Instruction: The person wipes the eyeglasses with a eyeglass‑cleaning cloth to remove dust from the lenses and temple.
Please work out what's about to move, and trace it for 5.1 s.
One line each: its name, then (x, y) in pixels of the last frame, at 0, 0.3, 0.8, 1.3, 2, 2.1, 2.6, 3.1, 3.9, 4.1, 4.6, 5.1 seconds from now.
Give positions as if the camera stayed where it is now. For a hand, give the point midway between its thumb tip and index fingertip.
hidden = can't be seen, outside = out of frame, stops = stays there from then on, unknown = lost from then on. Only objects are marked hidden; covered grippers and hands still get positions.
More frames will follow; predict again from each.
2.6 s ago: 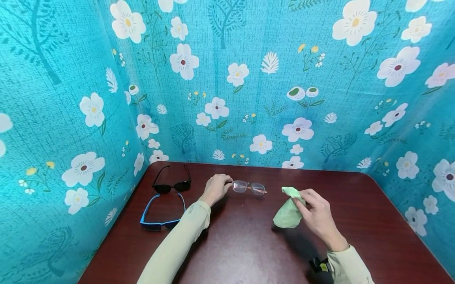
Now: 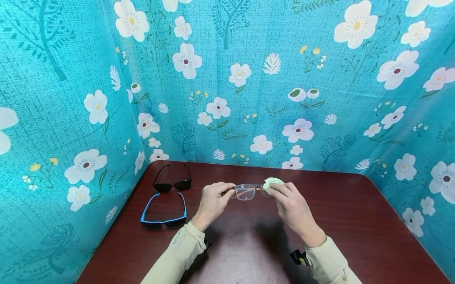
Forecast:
light green cleaning cloth: (273, 185) (269, 186) (268, 192) (277, 193) (266, 188) (264, 188) (261, 191) (256, 193) (256, 191) (256, 190) (261, 189) (279, 204)
left hand: (241, 189) (241, 190) (238, 187) (239, 190) (245, 191) (245, 191) (245, 189) (246, 190) (250, 194) (250, 195) (248, 193) (243, 190)
right hand: (275, 193) (272, 196) (273, 201) (280, 198) (268, 198) (267, 199) (262, 202) (257, 206) (256, 201) (256, 200) (261, 197) (280, 186)

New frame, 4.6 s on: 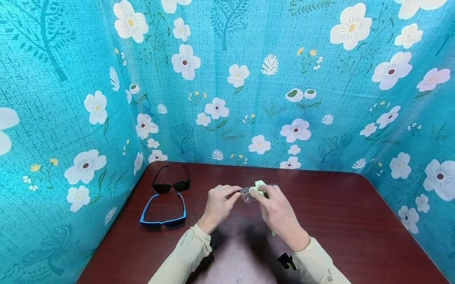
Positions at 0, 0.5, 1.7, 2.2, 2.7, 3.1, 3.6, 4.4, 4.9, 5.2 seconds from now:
light green cleaning cloth: (259, 188) (277, 202) (276, 202) (275, 200) (278, 201) (279, 203) (277, 202) (277, 209) (281, 208) (282, 205)
left hand: (247, 192) (242, 189) (240, 189) (242, 190) (242, 189) (241, 189) (238, 185) (237, 184) (238, 186) (238, 191)
right hand: (260, 196) (278, 185) (287, 186) (289, 186) (289, 189) (287, 191) (286, 192) (282, 195) stops

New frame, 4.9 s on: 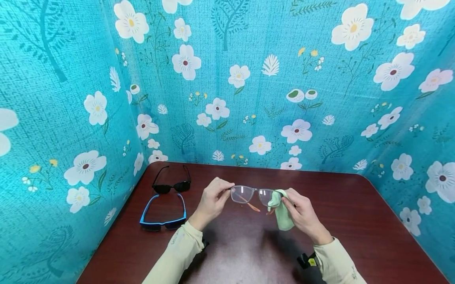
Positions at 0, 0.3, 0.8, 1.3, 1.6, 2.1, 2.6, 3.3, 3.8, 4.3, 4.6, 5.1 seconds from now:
clear-lens eyeglasses with orange temples: (256, 194) (257, 195) (259, 197) (257, 198) (256, 198) (255, 199) (255, 199) (255, 203) (255, 208) (255, 212) (255, 213) (254, 217)
light green cleaning cloth: (282, 210) (283, 206) (286, 206) (284, 208) (276, 198) (277, 193) (275, 196) (274, 200) (277, 198) (279, 197) (281, 196) (284, 194)
left hand: (238, 188) (239, 192) (240, 195) (237, 191) (238, 192) (238, 189) (238, 191) (239, 193) (240, 197) (241, 200) (243, 203) (244, 206)
right hand: (283, 199) (283, 196) (287, 195) (285, 198) (284, 198) (285, 197) (284, 199) (284, 195) (287, 191) (290, 187) (292, 185) (293, 183)

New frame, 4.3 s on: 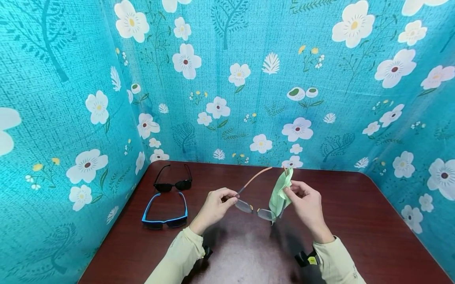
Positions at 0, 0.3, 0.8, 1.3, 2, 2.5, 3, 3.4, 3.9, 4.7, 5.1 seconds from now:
clear-lens eyeglasses with orange temples: (255, 210) (256, 212) (255, 215) (255, 214) (254, 207) (255, 206) (257, 203) (257, 200) (254, 197) (253, 190) (255, 192)
light green cleaning cloth: (279, 195) (282, 194) (285, 193) (283, 194) (279, 193) (279, 192) (279, 194) (275, 196) (283, 192) (281, 211) (280, 213)
left hand: (242, 198) (243, 201) (245, 205) (243, 199) (240, 194) (241, 196) (241, 195) (241, 193) (239, 192) (238, 189) (241, 192)
right hand: (290, 186) (292, 184) (294, 181) (294, 181) (288, 184) (290, 183) (289, 185) (286, 189) (293, 185) (288, 190) (275, 193)

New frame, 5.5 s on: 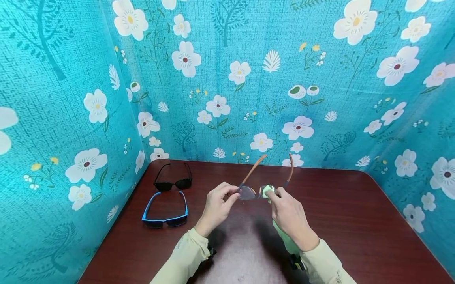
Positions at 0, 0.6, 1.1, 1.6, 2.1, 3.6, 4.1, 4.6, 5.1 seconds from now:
light green cleaning cloth: (273, 204) (264, 217) (273, 216) (273, 214) (271, 216) (268, 215) (271, 225) (270, 229) (259, 221)
left hand: (245, 193) (248, 196) stops
right hand: (273, 198) (269, 198) (275, 195) (275, 193) (275, 193) (267, 194) (264, 199) (259, 202) (255, 203)

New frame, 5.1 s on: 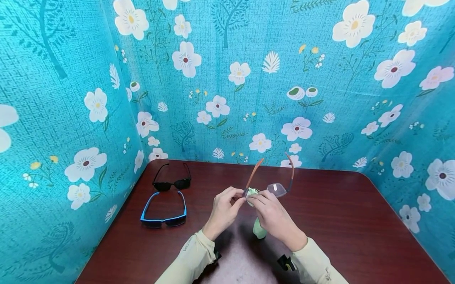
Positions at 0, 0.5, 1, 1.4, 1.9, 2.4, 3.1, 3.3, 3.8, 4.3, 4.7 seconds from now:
clear-lens eyeglasses with orange temples: (264, 192) (264, 192) (266, 194) (266, 193) (265, 196) (259, 195) (257, 198) (257, 199) (256, 202) (253, 206) (250, 208)
light green cleaning cloth: (258, 221) (270, 224) (270, 228) (269, 229) (267, 229) (264, 219) (262, 210) (261, 210) (260, 213) (261, 213) (264, 212)
right hand: (254, 203) (261, 201) (262, 202) (258, 201) (259, 202) (265, 197) (271, 189) (266, 190) (261, 192) (264, 191) (269, 188)

